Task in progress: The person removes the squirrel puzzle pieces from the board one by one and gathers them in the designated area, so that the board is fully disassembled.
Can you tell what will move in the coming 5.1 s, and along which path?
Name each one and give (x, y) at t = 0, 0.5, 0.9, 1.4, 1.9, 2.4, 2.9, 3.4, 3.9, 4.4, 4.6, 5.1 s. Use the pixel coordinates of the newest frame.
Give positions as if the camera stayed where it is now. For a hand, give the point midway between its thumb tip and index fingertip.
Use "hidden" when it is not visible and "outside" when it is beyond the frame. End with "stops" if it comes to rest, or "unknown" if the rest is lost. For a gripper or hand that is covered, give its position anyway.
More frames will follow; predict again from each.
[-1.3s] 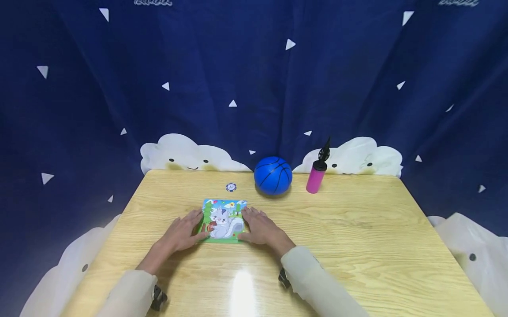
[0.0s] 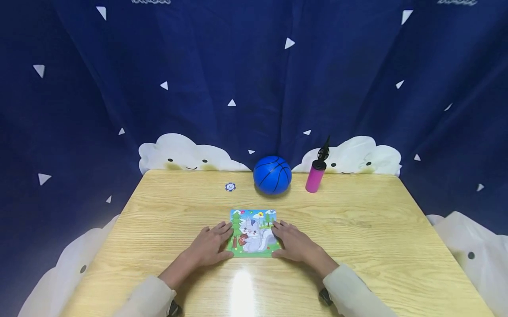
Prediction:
puzzle piece with sun and small trees: (269, 217) (269, 217) (269, 217) (269, 217) (274, 219) (274, 219) (273, 220) (283, 217) (318, 218) (335, 222) stops
left hand: (236, 241) (242, 245) (248, 243) (265, 242) (268, 247) (268, 247) (268, 247) (269, 248) (264, 249) stops
right hand: (273, 241) (280, 245) (281, 235) (277, 222) (276, 223) (277, 224) (276, 220) (288, 212) (322, 212) (338, 217) stops

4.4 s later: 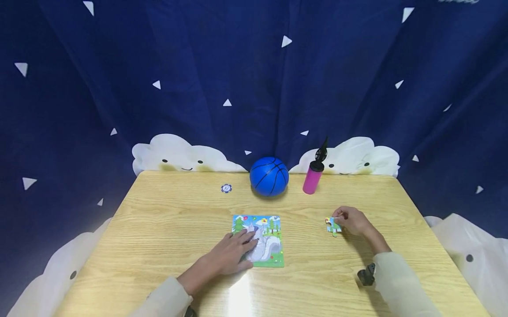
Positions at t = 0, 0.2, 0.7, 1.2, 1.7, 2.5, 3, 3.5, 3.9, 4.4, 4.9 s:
puzzle piece with blue sky and squirrel ears: (256, 221) (256, 221) (256, 221) (256, 221) (256, 221) (256, 221) (255, 220) (257, 220) (273, 218) (300, 218) (311, 224)
right hand: (336, 220) (338, 221) (336, 219) (304, 213) (272, 217) (261, 221) (262, 218) (266, 216) (282, 212) (308, 213) (318, 218)

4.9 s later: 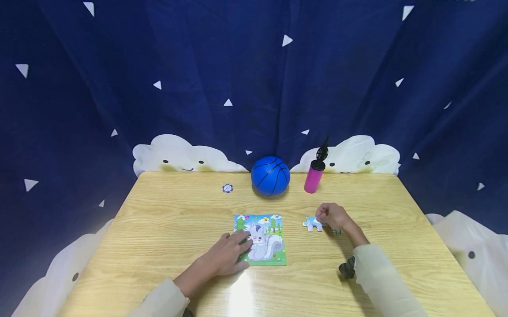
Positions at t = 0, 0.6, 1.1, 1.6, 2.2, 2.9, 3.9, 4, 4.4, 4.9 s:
puzzle piece with green treetop: (241, 222) (241, 222) (241, 222) (241, 222) (241, 222) (241, 222) (284, 218) (289, 222) (295, 224) (294, 224)
right hand: (319, 217) (320, 215) (294, 212) (262, 219) (251, 221) (251, 217) (291, 213) (295, 215) (302, 218) (301, 216)

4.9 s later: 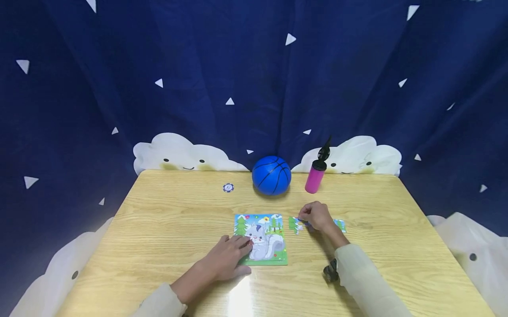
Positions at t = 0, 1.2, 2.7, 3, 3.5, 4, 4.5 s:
puzzle piece with white squirrel tail: (276, 238) (275, 239) (293, 237) (314, 239) (334, 247) (343, 249) (342, 247)
left hand: (254, 256) (270, 267) stops
right hand: (302, 216) (280, 232) (303, 229) (322, 231) (341, 240) (350, 242) (349, 240)

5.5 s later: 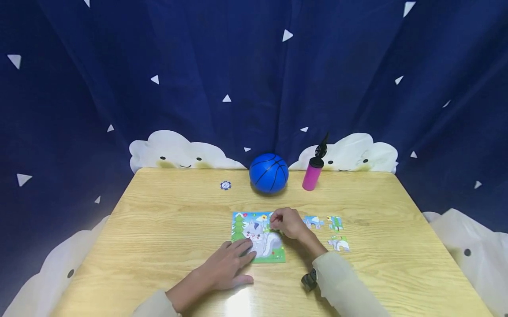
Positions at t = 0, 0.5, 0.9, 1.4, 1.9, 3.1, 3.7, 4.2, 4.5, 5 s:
puzzle piece with squirrel face: (257, 236) (257, 236) (256, 235) (257, 236) (257, 233) (314, 241) (317, 244) stops
right hand: (273, 224) (262, 227) (259, 228) (259, 227) (261, 224) (318, 228) (319, 231) (313, 227) (297, 224) (263, 227)

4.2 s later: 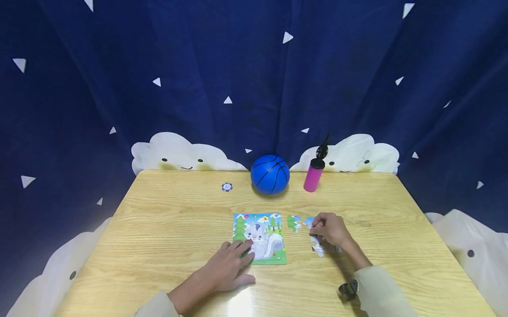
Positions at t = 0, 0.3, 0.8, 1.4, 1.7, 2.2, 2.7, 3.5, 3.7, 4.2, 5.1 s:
puzzle piece with green tree and brown acorn: (240, 236) (240, 236) (240, 236) (240, 236) (241, 237) (241, 237) (242, 235) (285, 235) (291, 237) (298, 242) (296, 245)
right hand: (315, 228) (299, 225) (265, 228) (251, 233) (251, 233) (251, 231) (252, 230) (291, 228) (298, 231) (305, 238) (292, 237)

